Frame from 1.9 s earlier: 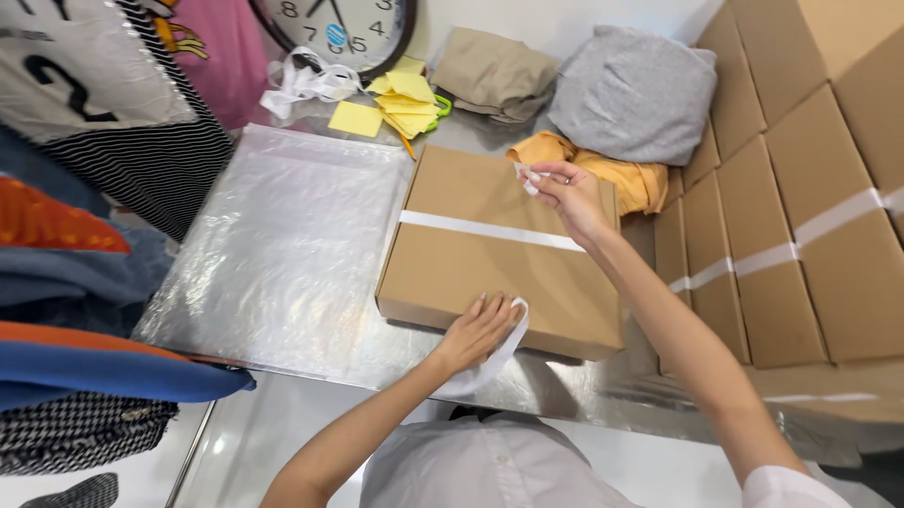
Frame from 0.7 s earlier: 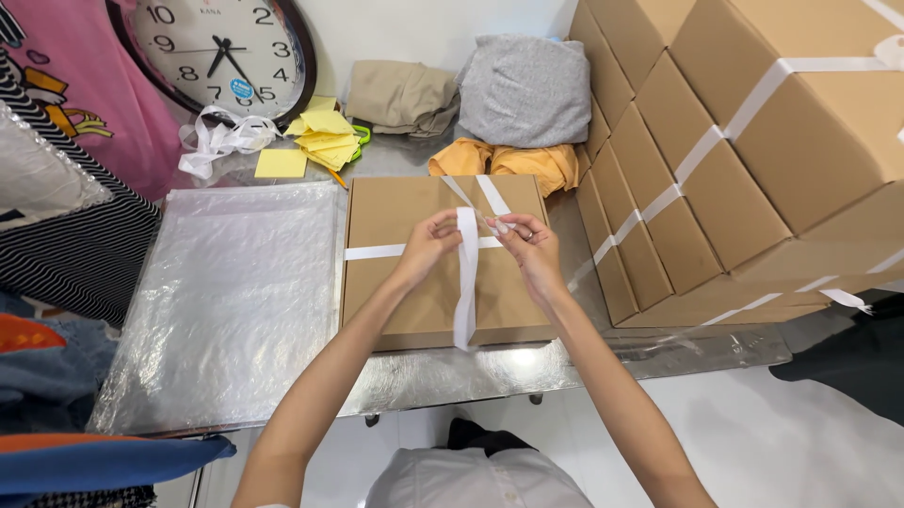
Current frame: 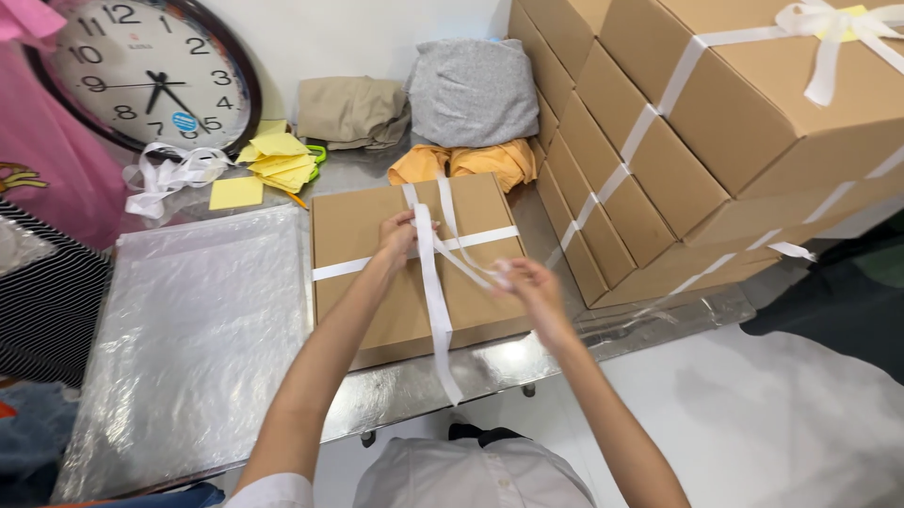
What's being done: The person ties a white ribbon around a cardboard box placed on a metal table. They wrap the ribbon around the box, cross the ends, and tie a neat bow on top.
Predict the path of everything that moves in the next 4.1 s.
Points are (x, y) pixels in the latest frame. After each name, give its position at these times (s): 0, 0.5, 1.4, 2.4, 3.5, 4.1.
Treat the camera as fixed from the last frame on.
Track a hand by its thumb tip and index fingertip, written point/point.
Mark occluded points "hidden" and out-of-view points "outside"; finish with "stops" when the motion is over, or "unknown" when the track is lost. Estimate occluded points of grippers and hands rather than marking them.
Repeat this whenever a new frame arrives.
white ribbon: (431, 247) (424, 249) (415, 251) (409, 255) (408, 252) (417, 254)
flat brown cardboard box: (420, 265) (420, 265) (420, 265) (396, 269) (400, 259) (400, 259)
left hand: (432, 232)/(425, 212) (423, 237)/(420, 213) (413, 242)/(409, 221) (414, 241)/(406, 224) (418, 232)/(411, 215) (409, 227)/(415, 227)
right hand: (502, 272)/(499, 260) (471, 274)/(468, 264) (480, 171)/(473, 161) (487, 235)/(490, 248) (451, 231)/(452, 224) (442, 263)/(439, 259)

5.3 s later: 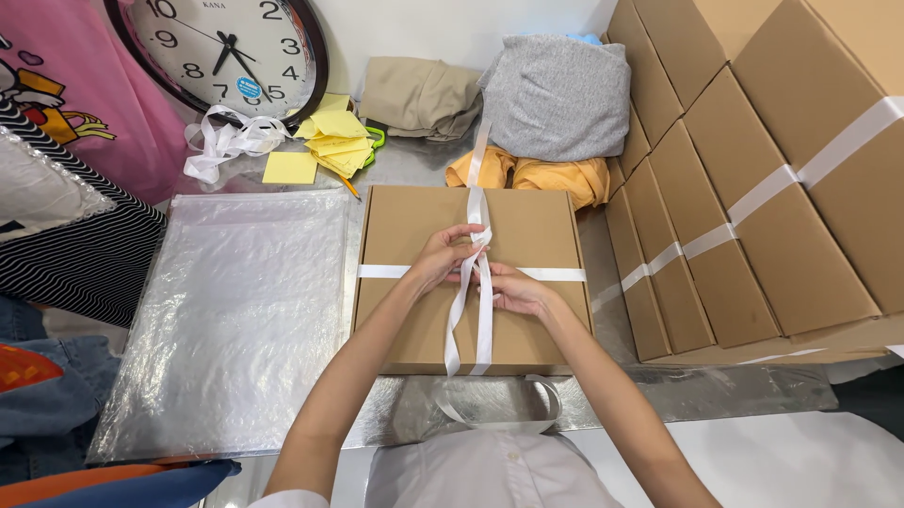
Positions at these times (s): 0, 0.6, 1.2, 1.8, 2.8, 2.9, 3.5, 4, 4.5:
left hand: (483, 249)/(482, 228) (473, 242)/(468, 226) (479, 237)/(473, 225) (456, 241)/(453, 232) (420, 268)/(423, 267) (393, 260)/(395, 260) (448, 284)/(443, 260) (438, 267)/(437, 264) (449, 247)/(459, 278)
right hand: (466, 279)/(467, 276) (539, 264)/(540, 269) (502, 263)/(492, 250) (490, 268)/(490, 265) (511, 283)/(481, 281) (512, 283)/(482, 282) (515, 285)/(480, 281) stops

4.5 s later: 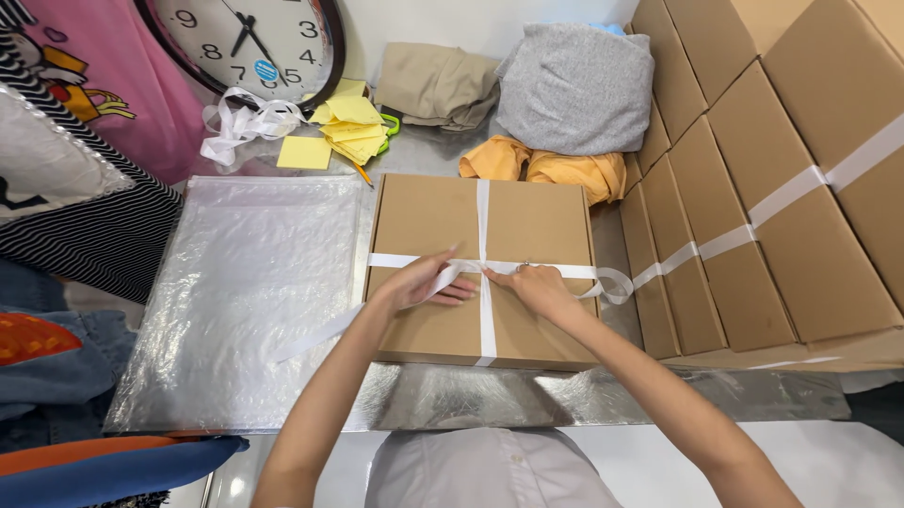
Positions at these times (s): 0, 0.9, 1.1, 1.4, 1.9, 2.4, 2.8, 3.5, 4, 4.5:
left hand: (462, 245)/(470, 276) (421, 288)/(427, 289) (322, 321)/(323, 324) (361, 284)/(354, 276) (437, 254)/(425, 267) (463, 266)/(460, 277) (442, 298)/(448, 299) (435, 284)/(438, 286) (458, 227)/(468, 232) (465, 229)/(470, 216)
right hand: (523, 284)/(486, 274) (537, 301)/(493, 281) (538, 297)/(495, 278) (536, 295)/(494, 276) (531, 302)/(490, 280) (531, 298)/(489, 276) (521, 289)/(489, 273) stops

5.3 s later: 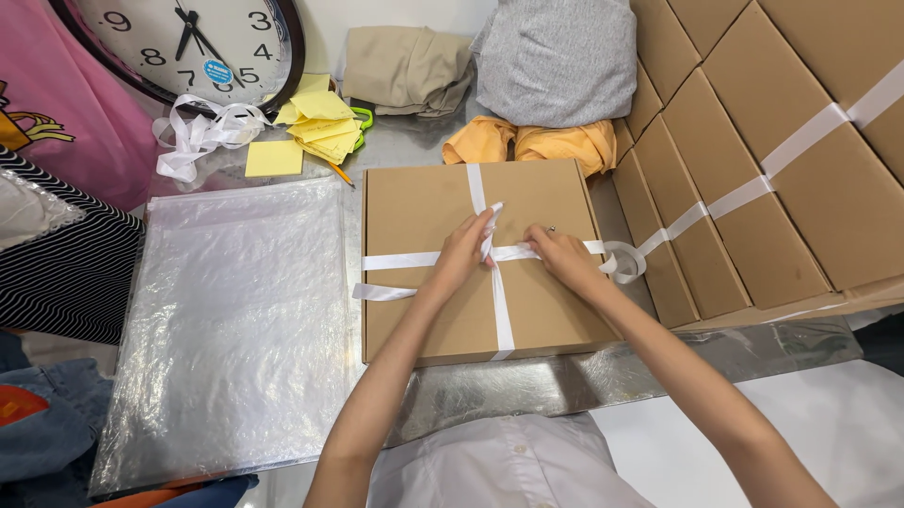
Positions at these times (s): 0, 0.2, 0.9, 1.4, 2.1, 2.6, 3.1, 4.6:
white ribbon: (492, 254) (490, 252) (490, 253) (493, 247) (497, 241) (496, 228) (495, 231) (491, 240)
left hand: (483, 234)/(492, 214) (477, 220)/(481, 199) (486, 224)/(491, 203) (483, 218)/(482, 196) (487, 236)/(493, 208) (493, 230)/(490, 216) (496, 233)/(497, 220) (488, 239)/(491, 245)
right hand: (530, 244)/(526, 241) (528, 240)/(525, 238) (527, 247)/(535, 245) (525, 242)/(533, 249) (529, 209)/(536, 227) (508, 212)/(504, 194) (495, 221)/(501, 206) (510, 236)/(508, 239)

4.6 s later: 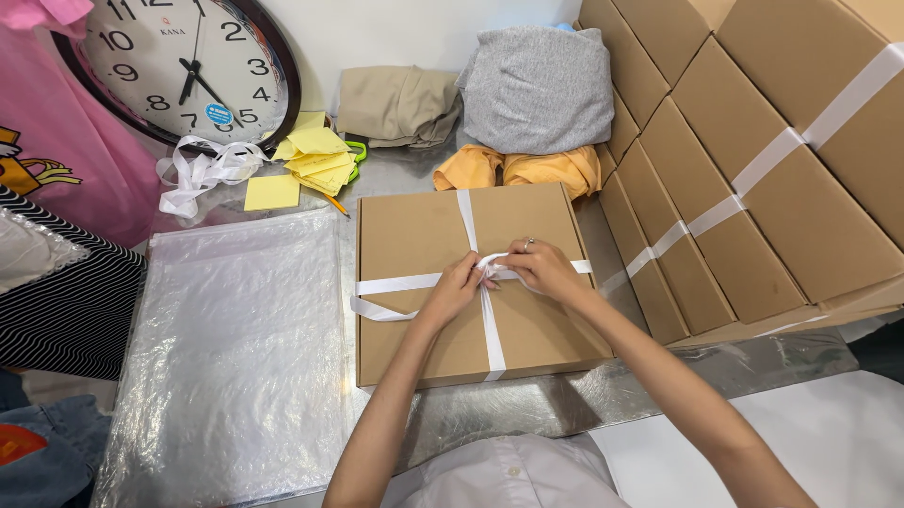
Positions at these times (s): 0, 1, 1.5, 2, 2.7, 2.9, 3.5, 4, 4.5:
left hand: (484, 269)/(487, 275) (424, 266)/(425, 278) (423, 265)/(420, 267) (430, 278)/(438, 268) (440, 246)/(439, 252) (443, 239)/(443, 246) (429, 254)/(426, 257) (418, 252)/(413, 259) (412, 242)/(406, 249)
right hand: (506, 265)/(504, 268) (531, 268)/(531, 269) (540, 267)/(540, 235) (533, 286)/(532, 277) (543, 230)/(534, 236) (533, 231)/(536, 236) (525, 247)/(543, 253) (541, 241)/(549, 249) (532, 250)/(535, 256)

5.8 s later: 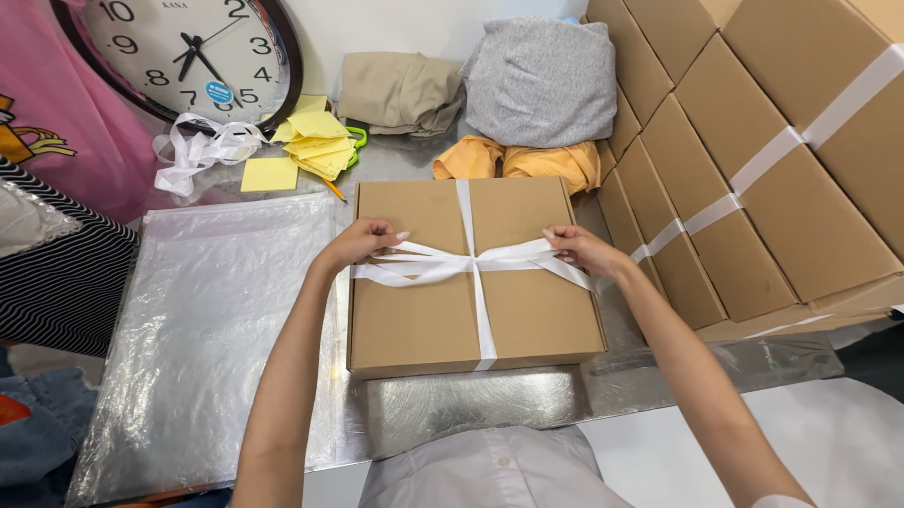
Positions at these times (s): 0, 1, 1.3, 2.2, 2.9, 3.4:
left hand: (401, 244)/(395, 248) (423, 275)/(416, 253) (430, 268)/(427, 262) (483, 266)/(480, 256) (431, 258)/(423, 240) (420, 238)/(410, 223)
right hand: (544, 240)/(547, 244) (563, 266)/(565, 246) (558, 259)/(558, 253) (561, 245)/(561, 235) (527, 239)/(533, 218) (509, 243)/(500, 226)

